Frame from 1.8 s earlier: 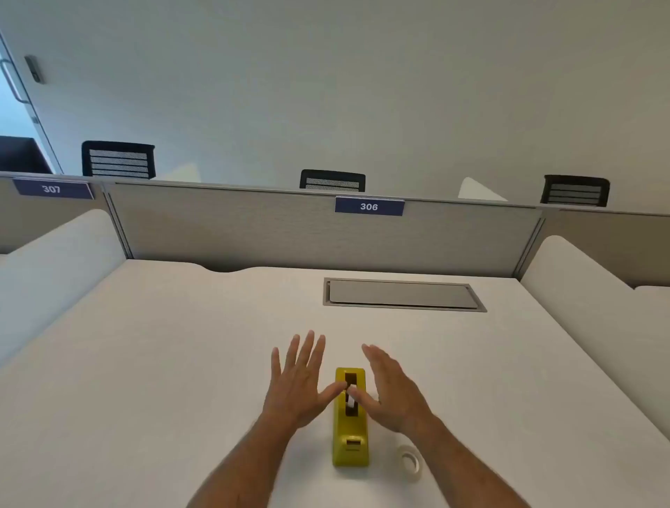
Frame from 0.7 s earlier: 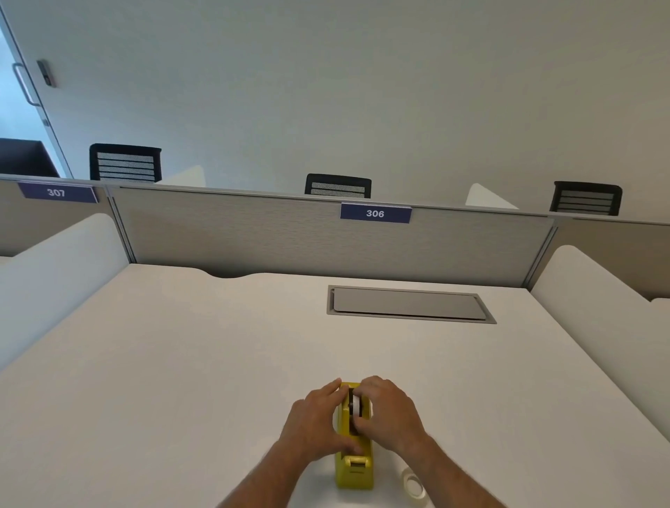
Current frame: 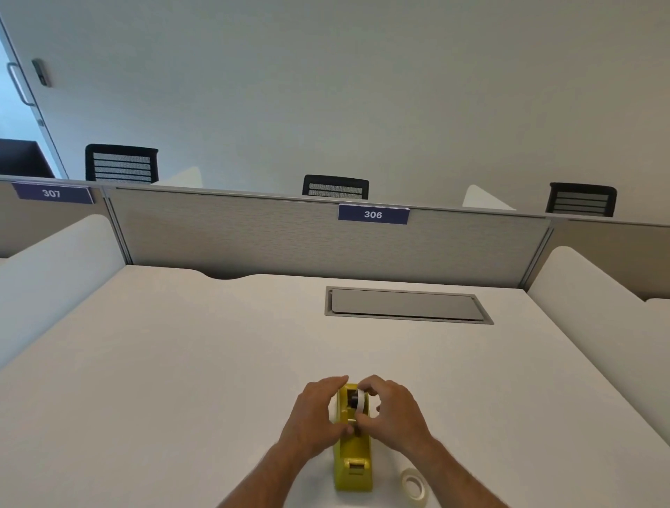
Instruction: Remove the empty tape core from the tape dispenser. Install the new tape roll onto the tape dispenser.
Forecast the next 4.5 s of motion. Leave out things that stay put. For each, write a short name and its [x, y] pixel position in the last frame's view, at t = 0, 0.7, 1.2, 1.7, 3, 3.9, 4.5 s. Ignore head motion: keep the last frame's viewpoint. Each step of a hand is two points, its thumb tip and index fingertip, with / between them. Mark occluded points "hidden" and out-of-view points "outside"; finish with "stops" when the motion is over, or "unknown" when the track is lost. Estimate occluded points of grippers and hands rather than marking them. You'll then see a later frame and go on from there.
empty white tape core: [361, 401] [355, 391] [359, 397] [359, 399] [397, 419] [395, 436] [395, 436]
full roll of tape: [414, 488] [414, 488] [414, 488] [414, 488] [414, 488] [414, 488] [405, 477]
left hand: [357, 426]/[348, 373] [359, 405]/[362, 376] [359, 415]/[371, 386] [361, 419]/[370, 389] [355, 410]/[354, 389] [357, 416]/[355, 394] [361, 418]/[358, 396]
right hand: [351, 417]/[354, 388] [354, 396]/[354, 382] [355, 401]/[355, 386] [360, 401]/[353, 391] [403, 416]/[398, 413] [388, 457]/[409, 443] [383, 466]/[396, 443]

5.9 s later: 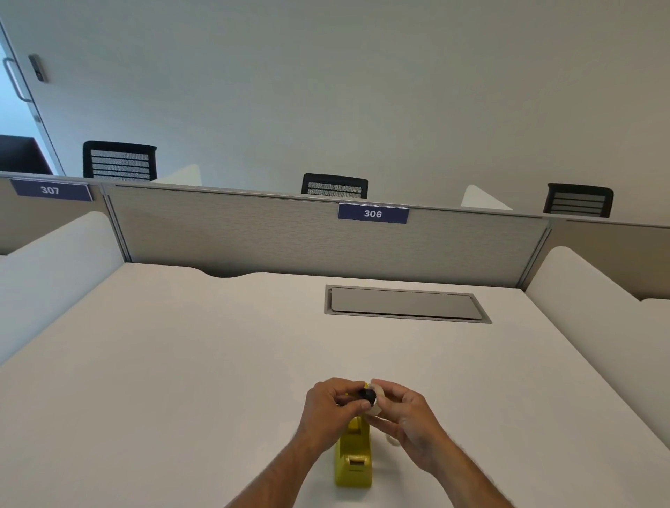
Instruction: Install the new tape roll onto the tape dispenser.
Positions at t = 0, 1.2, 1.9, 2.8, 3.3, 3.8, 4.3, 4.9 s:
full roll of tape: [375, 399] [373, 405] [368, 397] [356, 401] [359, 403] [354, 404] stops
black dispenser spindle: [367, 396] [371, 406] [365, 397] [361, 400] [358, 402] stops
left hand: [367, 404]/[367, 384] [367, 404]/[368, 392] [363, 402]/[366, 390] [353, 403]/[353, 397] [356, 407]/[358, 392] [349, 401]/[351, 393] [342, 398]/[345, 399] [344, 398]/[346, 397]
right hand: [377, 399]/[367, 387] [369, 403]/[361, 398] [370, 391]/[355, 389] [368, 407]/[359, 395] [368, 408]/[358, 398] [363, 403]/[359, 401] stops

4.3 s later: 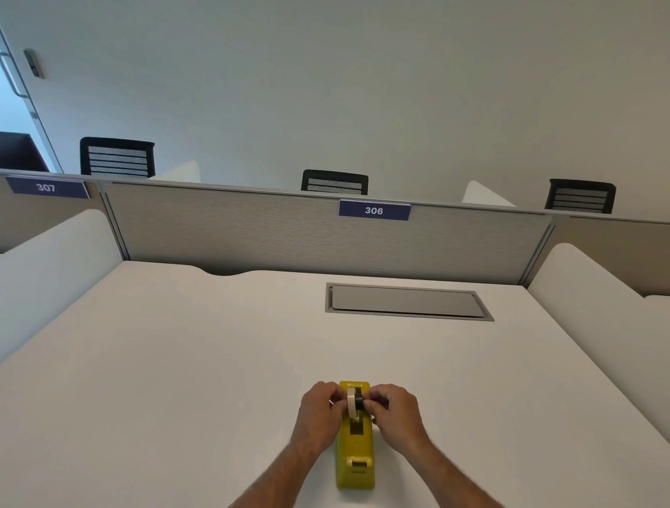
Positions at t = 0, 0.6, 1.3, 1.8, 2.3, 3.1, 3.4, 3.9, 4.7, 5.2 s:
left hand: [344, 399]/[347, 399] [346, 398]/[348, 398] [349, 400]/[348, 398] [351, 412]/[348, 400] [358, 423]/[355, 392] [366, 423]/[355, 395] [365, 426]/[355, 396] stops
right hand: [365, 402]/[361, 399] [364, 402]/[361, 399] [357, 418]/[357, 409] [356, 416]/[357, 389] [354, 419]/[350, 396] [355, 411]/[355, 407] [356, 406]/[353, 403] [354, 412]/[352, 405] [355, 407]/[355, 403] [354, 417]/[353, 402]

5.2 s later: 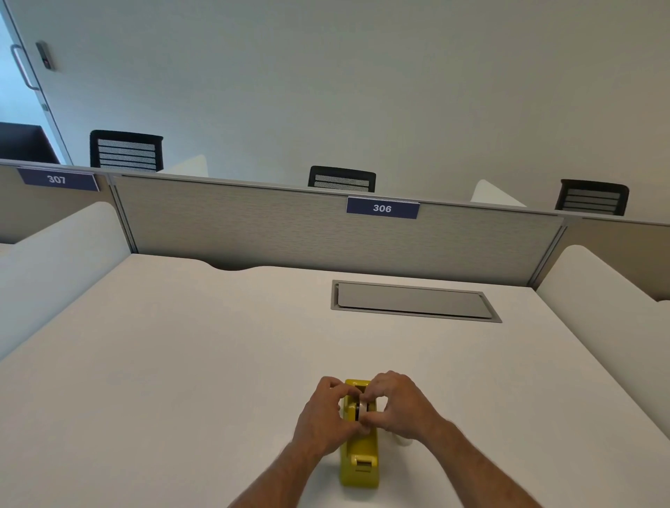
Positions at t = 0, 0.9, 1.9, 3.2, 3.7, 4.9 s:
right hand: [359, 416]/[358, 400] [362, 403]/[358, 401] [360, 406]/[357, 399] [360, 409]/[358, 399] [361, 399]/[357, 396] [361, 401]/[360, 397]

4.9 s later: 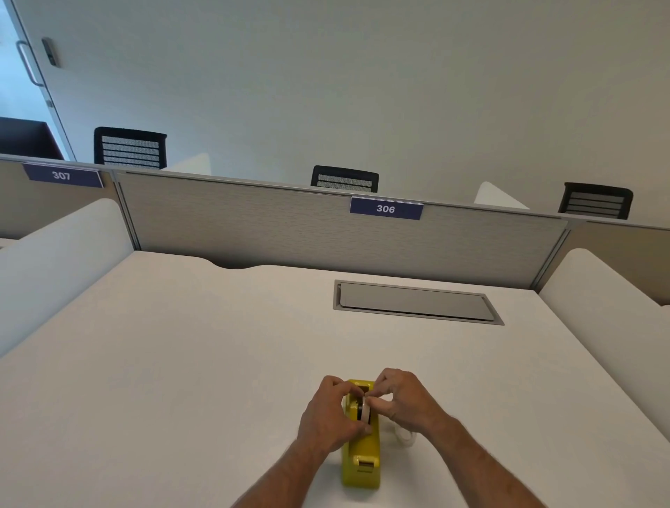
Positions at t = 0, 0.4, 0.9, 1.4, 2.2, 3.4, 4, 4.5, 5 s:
right hand: [363, 402]/[362, 397] [364, 399]/[364, 398] [360, 418]/[361, 395] [363, 400]/[360, 401] [363, 400]/[363, 398] [362, 406]/[360, 400] [362, 410]/[359, 403] [361, 405]/[366, 405] [362, 414]/[361, 407]

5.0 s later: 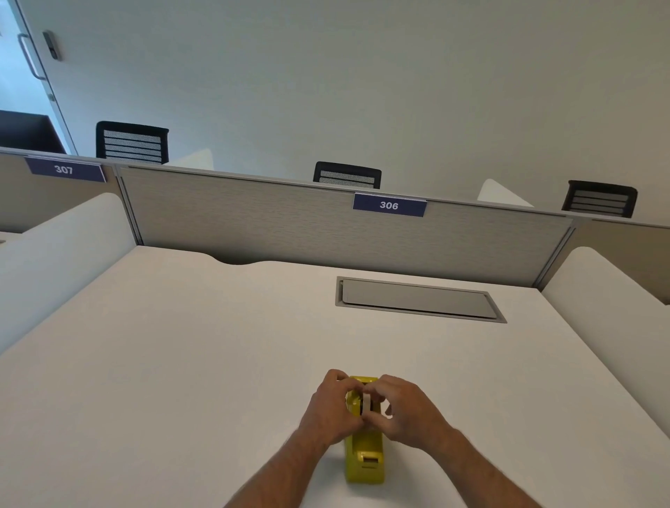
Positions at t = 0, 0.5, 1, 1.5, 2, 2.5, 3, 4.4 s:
left hand: [376, 422]/[368, 393] [377, 425]/[368, 395] [377, 423]/[367, 392] [376, 419]/[366, 388] [374, 420]/[365, 389] [376, 419]/[366, 389] [378, 427]/[366, 391] [375, 429]/[359, 376]
right hand: [365, 410]/[364, 403] [368, 408]/[371, 413] [369, 409]/[372, 409] [368, 413]/[372, 414] [366, 422]/[369, 421] [370, 409]/[371, 411] [369, 407]/[372, 407] [362, 411]/[358, 383]

